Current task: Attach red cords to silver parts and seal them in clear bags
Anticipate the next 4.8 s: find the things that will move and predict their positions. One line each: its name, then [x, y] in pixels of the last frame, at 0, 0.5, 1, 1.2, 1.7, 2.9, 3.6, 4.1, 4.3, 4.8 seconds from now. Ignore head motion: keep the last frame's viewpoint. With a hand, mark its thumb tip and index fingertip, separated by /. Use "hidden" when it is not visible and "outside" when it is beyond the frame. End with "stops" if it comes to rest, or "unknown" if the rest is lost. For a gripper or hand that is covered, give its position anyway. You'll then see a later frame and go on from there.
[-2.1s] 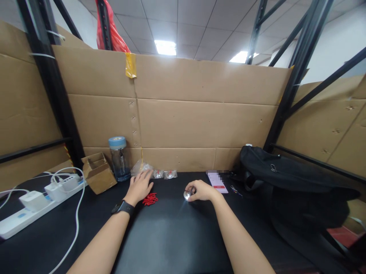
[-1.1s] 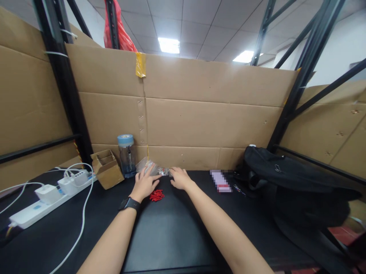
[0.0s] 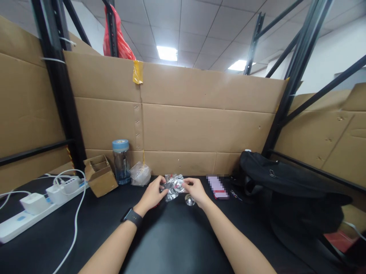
clear plastic bag: [173, 187] [178, 180] [175, 183] [186, 180] [195, 180] stops
round silver part: hidden hidden hidden hidden hidden [180, 194] [179, 190] [186, 187] [188, 194] [189, 198]
red cord: hidden hidden hidden hidden hidden [182, 196] [177, 190] [169, 192] [155, 198] hidden
left hand: [167, 189]/[166, 184] [171, 183]/[171, 181] [173, 186]/[173, 187] [172, 191]/[172, 192] [172, 194]/[172, 196] [169, 194]/[169, 197] [175, 190]/[176, 192] [165, 190]/[165, 191] [153, 194]/[153, 197] [175, 197]/[182, 199]
right hand: [180, 184]/[180, 182] [185, 180]/[185, 178] [183, 183]/[184, 180] [193, 177]/[195, 177] [202, 178]/[203, 174] [176, 202]/[176, 193] [174, 198]/[176, 185] [183, 195]/[183, 184] [188, 201]/[187, 191] [189, 202]/[187, 194]

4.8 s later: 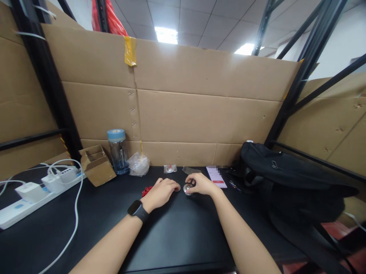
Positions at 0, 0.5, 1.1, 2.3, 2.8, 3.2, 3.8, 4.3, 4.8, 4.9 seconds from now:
clear plastic bag: [170, 168] [170, 168] [170, 168] [170, 168] [170, 168] [170, 168] [170, 168] [166, 172] [175, 186] [176, 183]
round silver part: [177, 188] [174, 189] [178, 183] [194, 190] [188, 185] [188, 189] stops
round silver part: hidden hidden hidden hidden hidden hidden hidden hidden [176, 187] [176, 197]
red cord: hidden hidden [177, 183] [153, 188] hidden hidden hidden hidden hidden hidden
red cord: hidden hidden hidden hidden hidden hidden hidden hidden [177, 187] [177, 198]
left hand: [173, 187]/[180, 189] [173, 188]/[173, 191] [171, 181]/[174, 180] [151, 184]/[154, 185] [153, 183]/[156, 183] [154, 183]/[157, 184] [154, 183]/[157, 184] [156, 180]/[160, 179] [171, 184]/[172, 178] [172, 185]/[174, 181]
right hand: [187, 193]/[186, 185] [180, 195]/[177, 183] [180, 190]/[174, 181] [195, 202]/[191, 185] [191, 192]/[187, 182] [191, 191]/[188, 187] [179, 180]/[177, 174] [169, 172]/[168, 172] [178, 176]/[178, 178] [179, 176]/[179, 178]

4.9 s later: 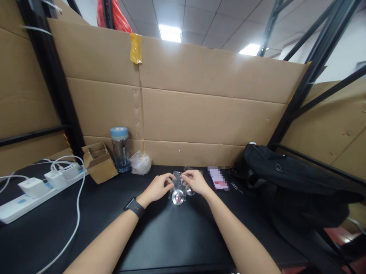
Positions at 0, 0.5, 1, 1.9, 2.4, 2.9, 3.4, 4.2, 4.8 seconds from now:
clear plastic bag: [178, 183] [177, 176] [176, 180] [202, 160] [204, 163] [192, 171] [193, 172] [197, 172] [197, 172]
round silver part: hidden hidden hidden hidden hidden hidden [173, 192] [181, 189] [177, 180]
left hand: [173, 185]/[176, 181] [173, 177]/[170, 172] [172, 183]/[174, 168] [171, 179]/[172, 172] [174, 190]/[178, 190] [173, 191]/[178, 192] [178, 197]/[179, 195] [180, 189]/[183, 190] [175, 180]/[177, 179]
right hand: [181, 177]/[180, 178] [181, 177]/[185, 166] [182, 183]/[179, 169] [204, 164]/[210, 160] [204, 166]/[204, 165] [197, 179]/[192, 169] [200, 177]/[197, 171] [182, 197]/[178, 186] [177, 189]/[177, 177]

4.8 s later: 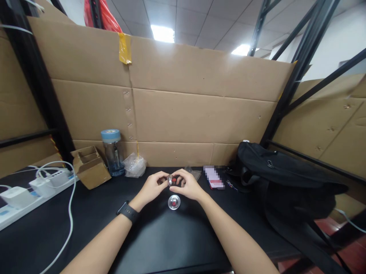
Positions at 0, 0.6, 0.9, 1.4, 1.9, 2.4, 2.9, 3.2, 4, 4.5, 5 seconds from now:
round silver part: [174, 202] [174, 202] [174, 202] [174, 202] [173, 198] [174, 184] [174, 186] [182, 182] [185, 188] [184, 189] [185, 185]
round silver part: [172, 180] [172, 185] [181, 181] [185, 188] [185, 187] hidden hidden hidden hidden hidden hidden
red cord: [173, 181] [166, 187] [154, 187] hidden hidden hidden hidden hidden hidden hidden hidden
red cord: [174, 203] [174, 203] [174, 203] [174, 203] [173, 196] [173, 189] [172, 183] [161, 185] hidden hidden hidden
left hand: [170, 181]/[171, 180] [164, 189]/[165, 189] [149, 188]/[151, 189] [168, 198]/[172, 196] [174, 196]/[173, 202] [171, 178]/[170, 184] [172, 187]/[169, 186] [158, 184]/[159, 182] [148, 183]/[147, 184] [166, 183]/[167, 185] [175, 189]/[177, 190]
right hand: [171, 190]/[172, 178] [174, 194]/[173, 182] [184, 190]/[182, 182] [189, 195]/[185, 184] [184, 191]/[178, 184] [167, 192]/[166, 181] [171, 194]/[166, 183] [181, 189]/[173, 177] [186, 197]/[180, 186] [184, 199]/[181, 184] [186, 197]/[182, 181]

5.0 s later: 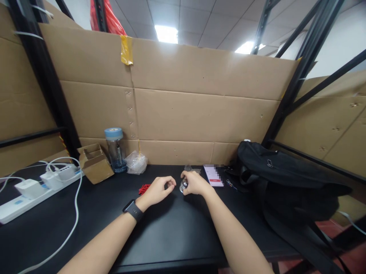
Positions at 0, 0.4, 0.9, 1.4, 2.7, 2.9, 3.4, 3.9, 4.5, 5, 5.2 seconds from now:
clear plastic bag: [195, 170] [195, 170] [195, 170] [195, 170] [195, 170] [182, 173] [175, 171] [166, 167] [159, 173] [161, 171] [160, 169]
clear plastic bag: [190, 168] [190, 168] [190, 168] [190, 168] [186, 170] [185, 170] [179, 169] [172, 167] [167, 174] [165, 170] [164, 169]
left hand: [173, 186]/[176, 188] [172, 188]/[175, 190] [172, 189]/[175, 190] [172, 189]/[174, 190] [175, 197]/[183, 187] [175, 198]/[183, 188] [175, 197]/[182, 189] [167, 183]/[174, 177] [161, 174]/[165, 175] stops
right hand: [185, 194]/[181, 179] [186, 194]/[180, 181] [187, 191]/[181, 181] [186, 191]/[181, 184] [192, 177]/[187, 175] [190, 176]/[186, 176] [182, 173]/[183, 173] [181, 171]/[177, 172] [172, 178]/[170, 174] [172, 178]/[168, 179] [173, 176]/[170, 173]

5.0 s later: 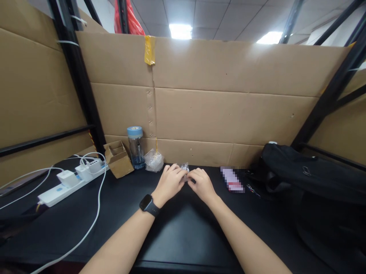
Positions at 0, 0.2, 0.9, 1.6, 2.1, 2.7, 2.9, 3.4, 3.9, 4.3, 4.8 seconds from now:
clear plastic bag: [185, 172] [184, 170] [186, 169] [141, 145] [152, 156] [154, 157] stops
clear plastic bag: [185, 170] [184, 169] [185, 169] [141, 145] [152, 156] [154, 157] stops
left hand: [183, 178]/[188, 177] [182, 176]/[185, 176] [183, 178]/[188, 179] [143, 154]/[145, 149] [158, 163]/[157, 157] [158, 165]/[157, 162] [160, 164]/[158, 159] [183, 183]/[185, 176] [181, 184]/[182, 176] [185, 185]/[185, 172] [182, 180]/[183, 170]
right hand: [190, 179]/[187, 180] [192, 177]/[189, 174] [194, 177]/[189, 179] [198, 174]/[193, 171] [197, 175]/[192, 173] [199, 174]/[195, 174] [201, 175]/[199, 172] [187, 190]/[189, 177] [187, 187]/[190, 176] [186, 186]/[188, 170] [190, 186]/[192, 173]

